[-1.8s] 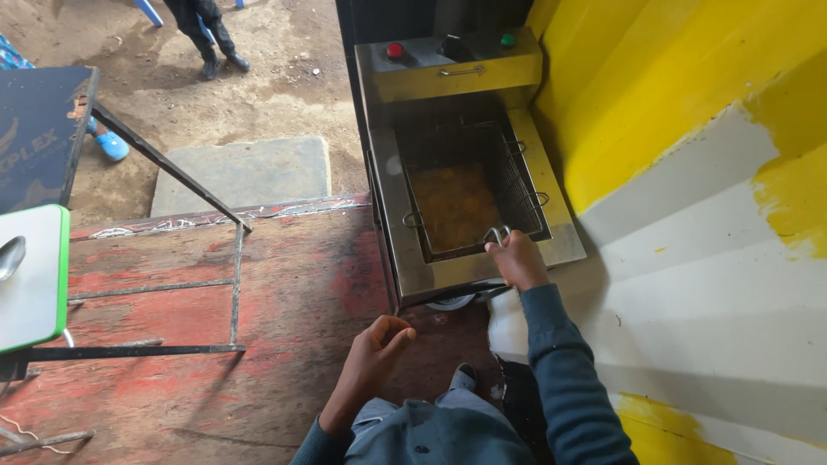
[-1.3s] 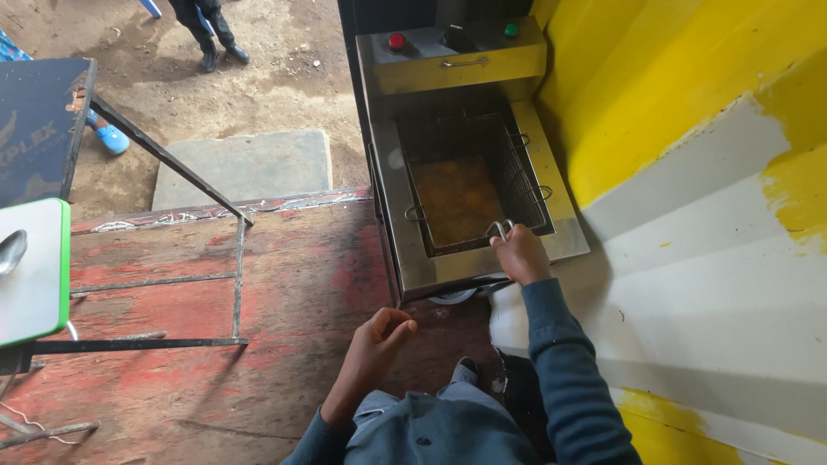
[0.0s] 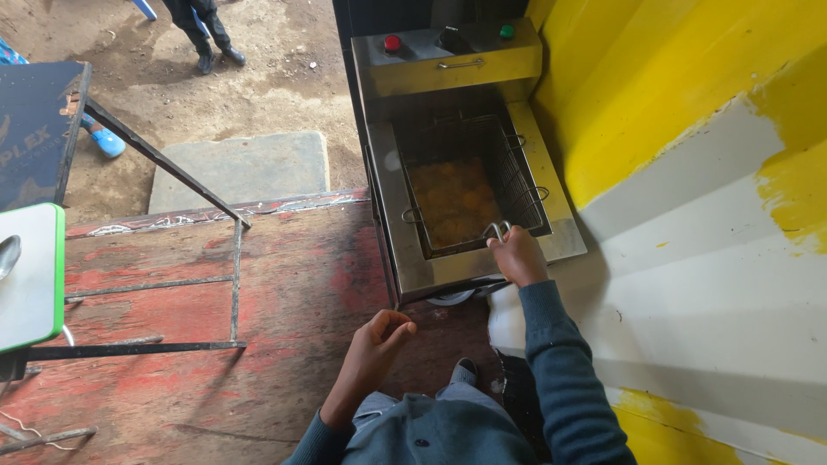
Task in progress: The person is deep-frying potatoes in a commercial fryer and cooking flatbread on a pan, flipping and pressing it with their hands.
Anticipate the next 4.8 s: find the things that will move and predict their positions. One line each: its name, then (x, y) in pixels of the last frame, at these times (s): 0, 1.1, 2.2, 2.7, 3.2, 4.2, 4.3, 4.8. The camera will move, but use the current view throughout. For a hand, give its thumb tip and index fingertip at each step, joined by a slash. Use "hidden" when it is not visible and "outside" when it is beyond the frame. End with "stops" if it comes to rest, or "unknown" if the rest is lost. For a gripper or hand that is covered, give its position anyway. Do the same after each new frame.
left hand: (412, 324)/(411, 332) (412, 324)/(410, 331) (412, 323)/(410, 330) (443, 334)/(440, 337) (440, 333)/(438, 332) (461, 324)/(457, 328) (460, 325)/(456, 329) (459, 334)/(456, 336)
right hand: (490, 239)/(500, 247) (490, 239)/(500, 246) (489, 239)/(499, 247) (493, 220)/(488, 243) (494, 227)/(493, 256) (494, 267)/(488, 291) stops

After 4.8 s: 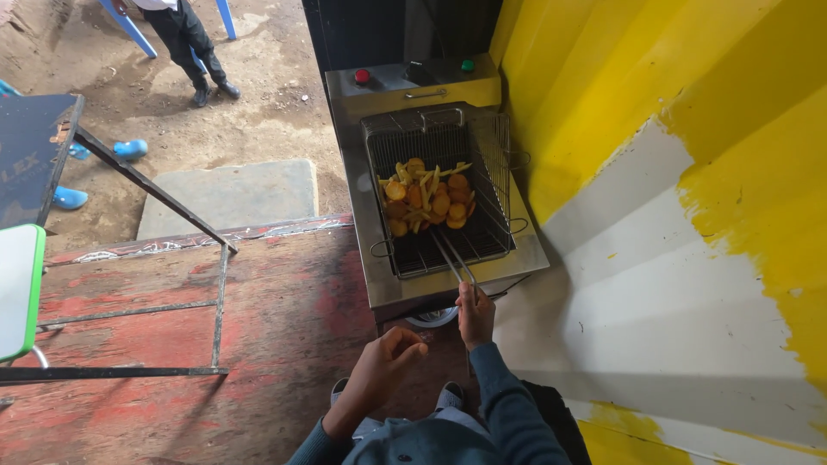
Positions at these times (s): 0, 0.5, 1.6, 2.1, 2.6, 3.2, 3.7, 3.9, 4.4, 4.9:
left hand: (424, 347)/(421, 350) (421, 353)/(418, 356) outside outside outside outside outside outside outside outside
right hand: (464, 284)/(459, 307) (479, 288)/(489, 281) (82, 412)/(94, 403) outside outside outside outside outside outside outside

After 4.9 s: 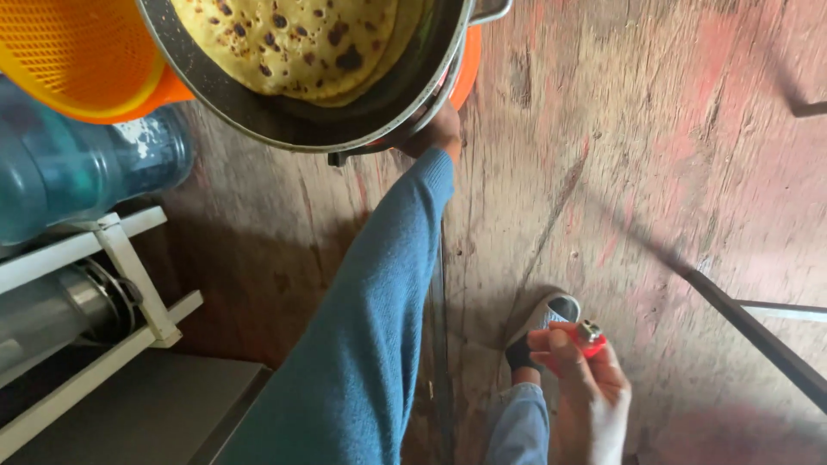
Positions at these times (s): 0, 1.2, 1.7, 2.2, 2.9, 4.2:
red lighter: (584, 342) (477, 285) (488, 293) (414, 153) (460, 73) (424, 413)
dark round frying pan: (308, 36) (308, 36) outside (203, 292) (243, 320) (294, 3)
round browned flatbread: (297, 36) (297, 36) outside (200, 278) (236, 302) (293, 2)
left hand: (441, 55)/(435, 69) (460, 152)/(419, 124) (327, 145)/(338, 145) (248, 375)/(257, 368) (282, 407)/(291, 394) (307, 185)/(329, 219)
right hand: (561, 335)/(553, 330) (461, 286)/(463, 266) (517, 247)/(464, 290) (393, 100)/(396, 141) (437, 53)/(442, 91) (439, 379)/(422, 411)

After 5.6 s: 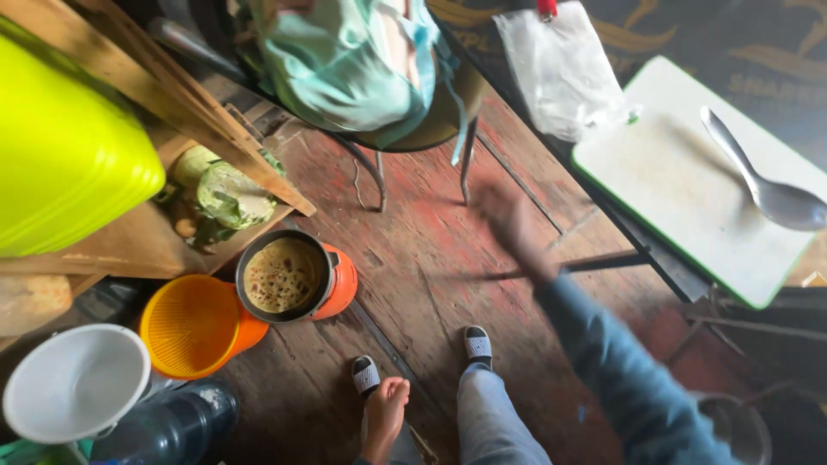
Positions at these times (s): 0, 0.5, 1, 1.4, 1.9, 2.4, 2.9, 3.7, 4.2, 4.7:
round browned flatbread: (283, 275) (283, 275) (283, 275) (283, 275) (283, 275) (283, 275) (300, 266) (305, 263) (290, 275) (286, 276)
left hand: (404, 380)/(406, 385) (361, 377)/(364, 381) (307, 381)/(314, 383) (285, 391)/(295, 385) (334, 401)/(338, 404) (307, 318)/(312, 317) (275, 303)/(275, 298) (270, 305)/(271, 298) (257, 326)/(255, 321) (246, 331)/(244, 325)
right hand: (483, 193)/(476, 200) (441, 382)/(441, 384) (361, 364)/(366, 360) (330, 381)/(336, 378) (366, 399)/(367, 402) (325, 296)/(330, 300) (324, 257)/(311, 224) (320, 240)/(326, 226) (299, 258)/(297, 249) (294, 304)/(288, 287)

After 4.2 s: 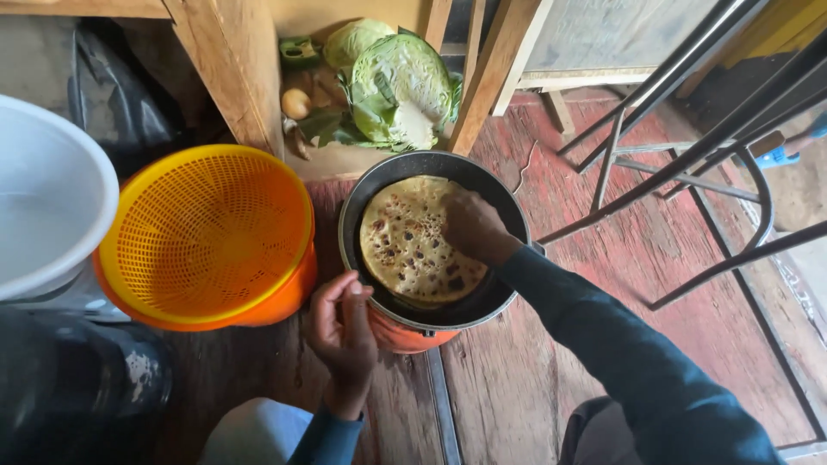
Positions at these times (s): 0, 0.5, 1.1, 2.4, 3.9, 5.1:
left hand: (353, 286)/(354, 273) (327, 281)/(326, 270) (338, 270)/(337, 258) stops
right hand: (445, 226)/(446, 212) (398, 293)/(403, 259) (410, 279)/(399, 252) (437, 210)/(447, 195) (439, 186)/(451, 195) (457, 190)/(459, 186)

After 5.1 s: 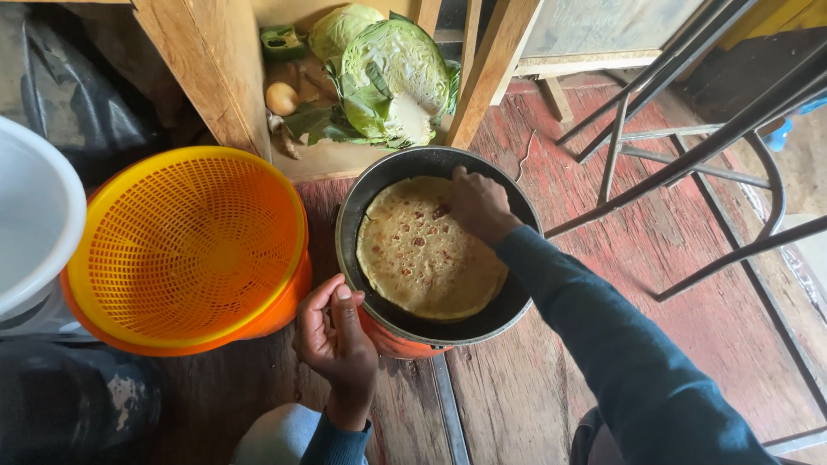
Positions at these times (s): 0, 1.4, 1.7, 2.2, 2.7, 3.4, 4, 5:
left hand: (342, 291)/(339, 279) (423, 290)/(426, 283) (426, 293)/(421, 282) (444, 295)/(441, 285) (486, 266)/(468, 234) (473, 279)/(470, 218) (471, 278)/(472, 219) (472, 278)/(470, 213)
right hand: (462, 189)/(463, 185) (569, 286)/(571, 277) (578, 275)/(579, 265) (573, 274)/(585, 264) (576, 269)/(587, 257) (567, 264)/(569, 257) (566, 273)/(567, 264) (564, 273)/(564, 264)

